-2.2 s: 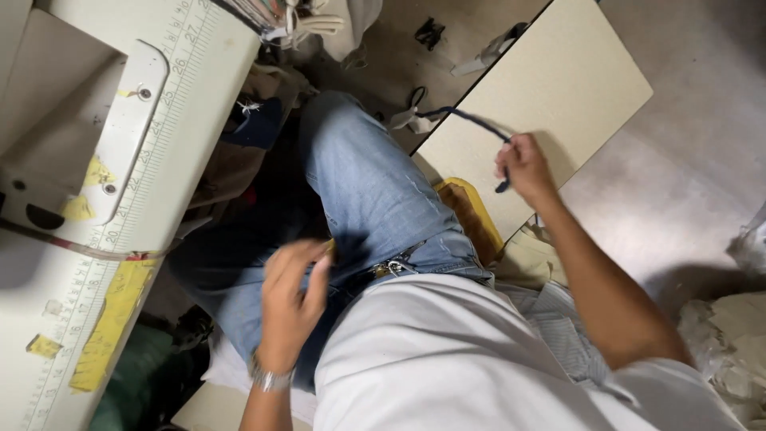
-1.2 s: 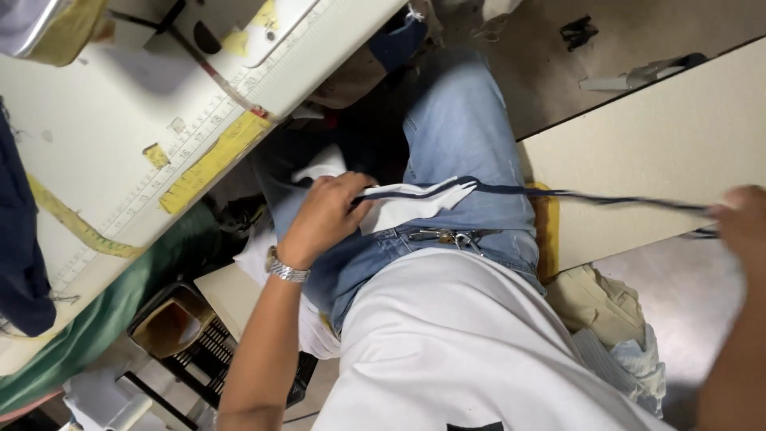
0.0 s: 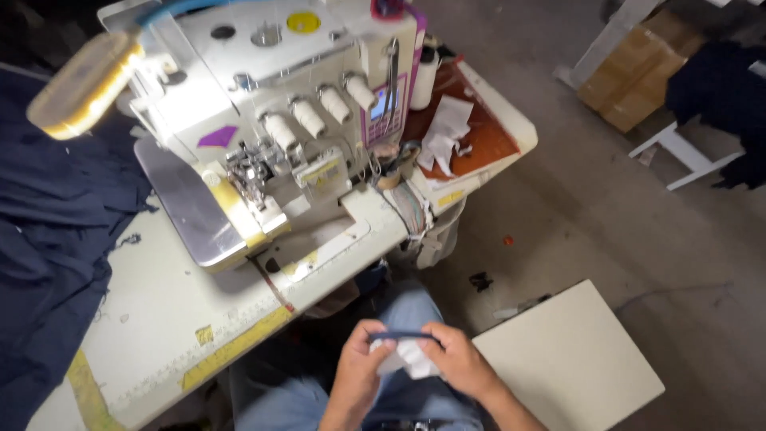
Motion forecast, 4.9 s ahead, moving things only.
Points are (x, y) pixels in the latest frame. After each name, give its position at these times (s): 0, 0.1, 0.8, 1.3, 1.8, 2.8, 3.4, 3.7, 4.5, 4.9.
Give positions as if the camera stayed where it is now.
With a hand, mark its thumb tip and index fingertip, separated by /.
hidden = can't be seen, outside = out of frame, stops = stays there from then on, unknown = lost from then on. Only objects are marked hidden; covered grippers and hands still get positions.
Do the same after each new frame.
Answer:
navy fabric strip with white cloth tag: (405, 353) (394, 360) (444, 317) (447, 310) (450, 303) (470, 346) (447, 333) (470, 332) (474, 331) (458, 337)
left hand: (399, 344)/(390, 337) (376, 338)/(368, 327) (400, 304)/(393, 288) (420, 307)/(423, 300) (406, 292)/(405, 290) (415, 316)/(411, 283) (421, 322)/(426, 312) (430, 340)/(431, 334) (426, 341)/(423, 339) (408, 343)/(406, 339)
right hand: (417, 342)/(420, 350) (411, 339)/(412, 348) (425, 335)/(430, 320) (461, 303)/(428, 307) (466, 307)/(459, 303) (461, 314)/(453, 312) (490, 341)/(482, 349) (481, 303)/(470, 294) (492, 305)/(481, 298) (493, 322)/(486, 314)

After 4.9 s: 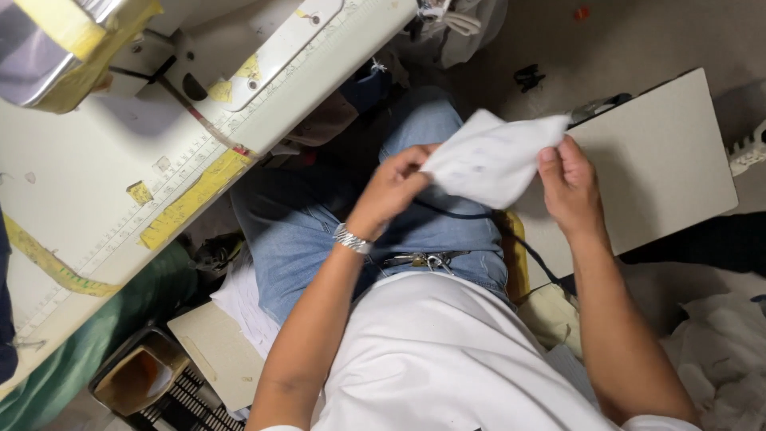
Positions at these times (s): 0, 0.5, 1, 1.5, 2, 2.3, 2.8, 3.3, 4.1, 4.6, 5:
navy fabric strip with white cloth tag: (493, 159) (442, 168) (506, 52) (551, 139) stops
white fabric scrap: hidden hidden outside outside outside outside outside (397, 124) (94, 132) (96, 154) (95, 159)
small metal thread snips: hidden hidden hidden hidden (310, 25) (308, 48) outside hidden hidden hidden hidden
left hand: (425, 180)/(423, 177) (415, 199)/(418, 186) (547, 118)/(556, 111) (387, 39)/(392, 15) (332, 11)/outside (331, 26)/(325, 11) outside (349, 171)/(297, 77) (89, 152)/(49, 123) (91, 154)/(56, 134) (93, 159)/(55, 140)
right hand: (550, 151)/(541, 137) (492, 209)/(489, 202) (612, 225)/(603, 228) (667, 69)/(669, 37) outside outside outside (421, 94)/(401, 76) outside outside outside

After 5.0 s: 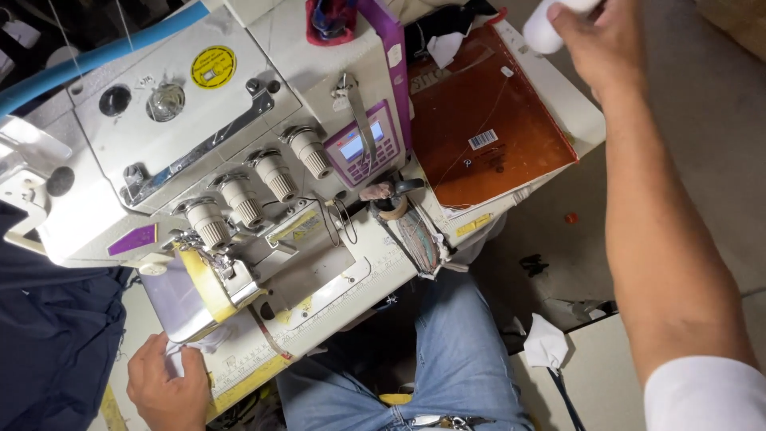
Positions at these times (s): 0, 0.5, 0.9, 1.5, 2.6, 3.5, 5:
white fabric scrap: (186, 350) (180, 356) (186, 353) (169, 364) stops
white thread cone: (555, 22) (374, 11) hidden hidden hidden hidden hidden
notebook with red-brown cover: (485, 120) (485, 120) (485, 120) (485, 120) (495, 142) (509, 163) (509, 163)
clear pen with black cap: hidden hidden hidden hidden hidden (516, 107) (555, 99)
left hand: (185, 350)/(168, 336) (183, 348)/(166, 332) (184, 346)/(166, 332) (180, 381)/(147, 375) (469, 256)/(469, 207) (459, 234)/(460, 207) (459, 229)/(459, 204)
right hand: (550, 3)/outside (361, 36)/(374, 4) (404, 56)/(396, 50) (573, 172)/(557, 126) (577, 183)/(538, 179) (550, 133)/(556, 114) (487, 130)/(490, 131)

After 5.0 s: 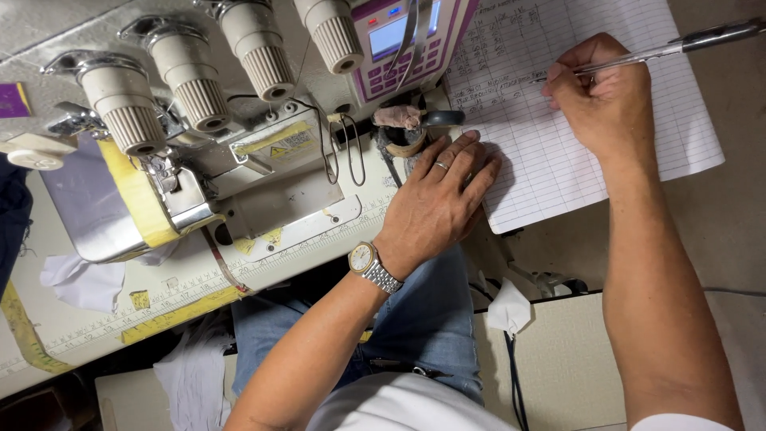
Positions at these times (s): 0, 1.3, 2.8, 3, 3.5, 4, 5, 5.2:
clear pen with black cap: (664, 49) (654, 50) hidden (677, 62) (655, 70) (659, 70) (642, 74) (642, 74)
left hand: (481, 191)/(493, 162) (481, 186)/(495, 160) (498, 186)/(513, 177) (486, 201)/(503, 178) (480, 195)/(496, 168) (477, 195)/(496, 169) (485, 205)/(496, 170) (482, 206)/(495, 170)

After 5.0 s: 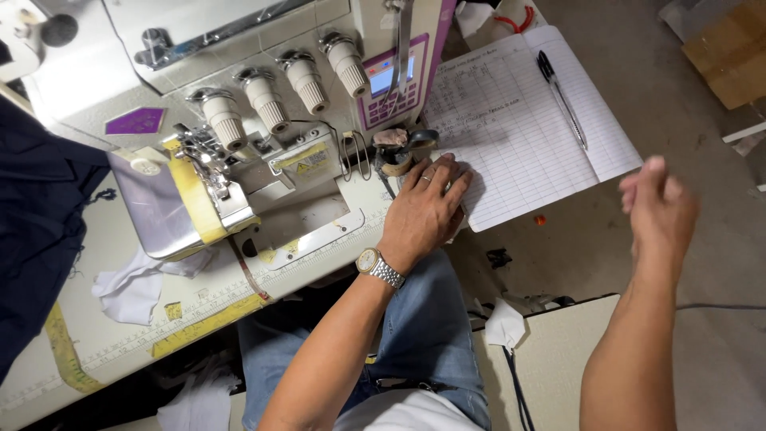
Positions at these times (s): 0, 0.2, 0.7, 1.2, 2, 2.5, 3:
navy fabric strip with white cloth tag: (504, 326) (504, 326) (504, 326) (504, 326) (556, 332) (567, 328) (567, 328)
notebook with red-brown cover: (515, 132) (515, 132) (518, 121) (536, 159) stops
left hand: (462, 204)/(467, 174) (460, 205)/(467, 174) (464, 202)/(466, 171) (463, 204)/(470, 170) (427, 335)/(429, 326) (361, 347)/(363, 342) (351, 360)/(352, 352)
right hand: (643, 153)/(628, 166) (679, 165)/(625, 180) (544, 207)/(532, 175) (548, 206)/(560, 179) (564, 356)/(568, 350) (528, 312)/(538, 294) (524, 172)/(509, 156)

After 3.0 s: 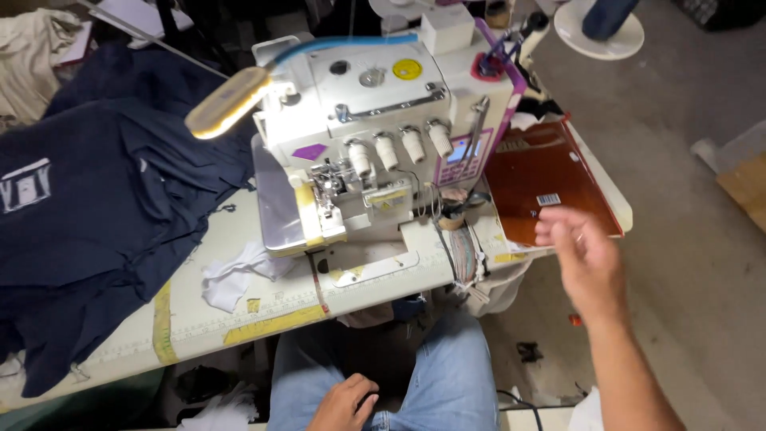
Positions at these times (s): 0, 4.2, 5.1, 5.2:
white fabric scrap: (233, 278) (162, 253) (323, 328) (325, 323)
small metal thread snips: hidden hidden (394, 277) (402, 257)
left hand: (377, 395)/(378, 390) (143, 220)/(150, 242) (307, 363)/(317, 329) (279, 372)/(295, 355)

